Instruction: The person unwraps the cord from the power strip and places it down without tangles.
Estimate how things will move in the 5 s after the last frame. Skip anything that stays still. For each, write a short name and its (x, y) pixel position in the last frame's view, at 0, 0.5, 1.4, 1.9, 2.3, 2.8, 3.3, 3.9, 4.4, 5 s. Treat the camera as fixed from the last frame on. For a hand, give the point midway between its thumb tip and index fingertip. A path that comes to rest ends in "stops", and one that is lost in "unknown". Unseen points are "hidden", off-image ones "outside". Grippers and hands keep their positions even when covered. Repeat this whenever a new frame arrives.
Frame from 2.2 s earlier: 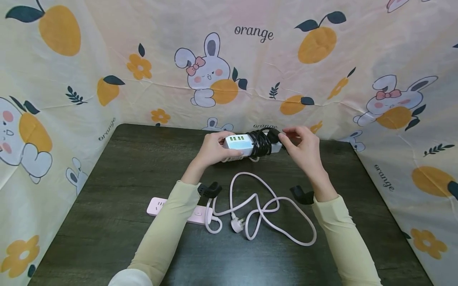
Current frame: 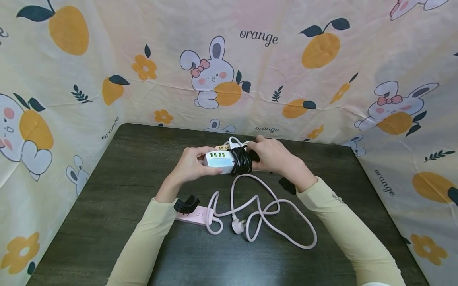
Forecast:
white power strip with black cord: (233, 161) (236, 164) (240, 166) (238, 166) (240, 167) (237, 169) (222, 149) (212, 140) (216, 148) (213, 140)
left hand: (220, 163) (221, 165) (225, 166) (223, 167) (225, 168) (222, 167) (205, 154) (196, 146) (196, 150) (193, 146)
right hand: (249, 159) (252, 162) (258, 166) (255, 167) (258, 168) (259, 166) (282, 146) (306, 146) (305, 134) (299, 129)

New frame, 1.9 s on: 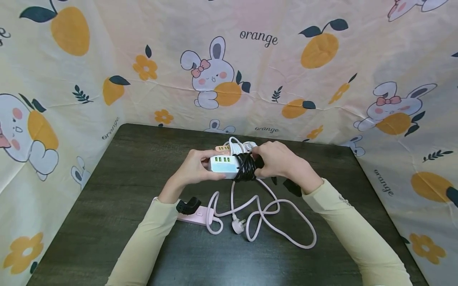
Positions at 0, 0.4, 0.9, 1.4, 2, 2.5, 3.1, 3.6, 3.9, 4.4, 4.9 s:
white power strip with black cord: (238, 166) (240, 167) (237, 169) (222, 149) (212, 139) (216, 148) (213, 140) (216, 155) (212, 150) (220, 157) (193, 134)
left hand: (223, 167) (225, 168) (222, 167) (205, 153) (196, 146) (197, 149) (193, 145) (194, 157) (193, 154) (202, 158) (175, 140)
right hand: (255, 167) (257, 168) (259, 166) (281, 146) (306, 146) (304, 134) (299, 129) (315, 100) (361, 106) (417, 104) (374, 151)

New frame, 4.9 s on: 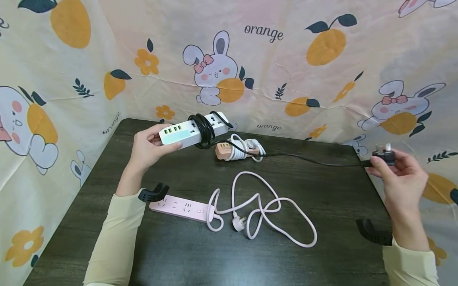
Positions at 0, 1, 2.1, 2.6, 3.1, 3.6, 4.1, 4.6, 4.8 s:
white power strip with black cord: (195, 131) (208, 133) (218, 136) (219, 137) (219, 138) (220, 138) (221, 147) (215, 136) (214, 135)
left hand: (176, 137) (188, 138) (197, 140) (197, 141) (197, 142) (197, 143) (199, 148) (194, 141) (192, 140)
right hand: (381, 152) (323, 207) (295, 173) (268, 161) (246, 152) (236, 156) (259, 131) (269, 172) (264, 170)

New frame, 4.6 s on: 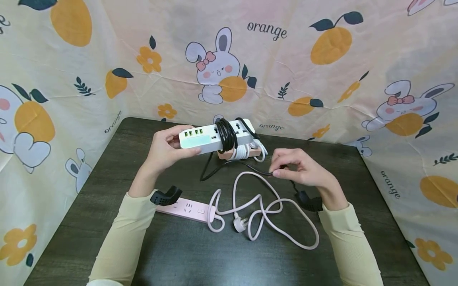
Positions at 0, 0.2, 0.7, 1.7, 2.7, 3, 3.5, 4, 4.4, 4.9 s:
white power strip with black cord: (217, 136) (215, 135) (216, 144) (196, 127) (201, 129) (202, 128) (206, 130) (206, 130) (207, 131) (207, 126)
left hand: (195, 141) (193, 140) (193, 146) (175, 133) (179, 134) (180, 133) (184, 134) (184, 134) (185, 134) (184, 128)
right hand: (271, 173) (266, 171) (305, 124) (321, 202) (310, 208) (302, 199) (284, 175) (268, 164) (252, 151) (233, 137)

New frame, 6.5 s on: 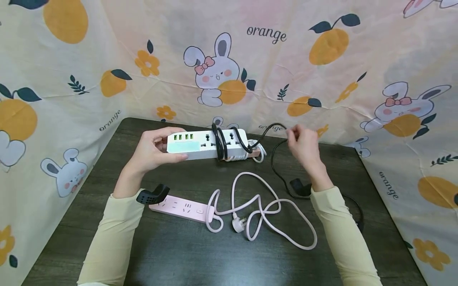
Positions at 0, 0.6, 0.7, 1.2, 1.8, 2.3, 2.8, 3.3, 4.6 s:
white power strip with black cord: (208, 145) (195, 139) (194, 139) (191, 135) (195, 137) (199, 144) (205, 146) stops
left hand: (184, 146) (173, 145) (172, 145) (170, 142) (173, 145) (176, 152) (180, 152) stops
right hand: (288, 133) (362, 151) (362, 162) (333, 195) (316, 209) (311, 213) (307, 206) (299, 187) (245, 167)

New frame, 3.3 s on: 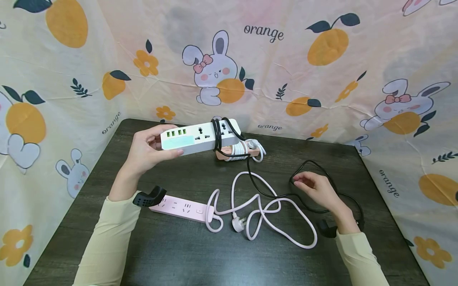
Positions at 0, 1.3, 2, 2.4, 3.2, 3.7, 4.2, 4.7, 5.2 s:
white power strip with black cord: (201, 137) (201, 138) (202, 144) (195, 134) (201, 154) (187, 143) (179, 134) (168, 149) (142, 153)
left hand: (177, 142) (177, 143) (178, 147) (172, 139) (176, 158) (165, 148) (157, 141) (146, 151) (125, 158)
right hand: (295, 182) (240, 159) (260, 131) (258, 169) (273, 128) (317, 154) (302, 168) (340, 141) (347, 172)

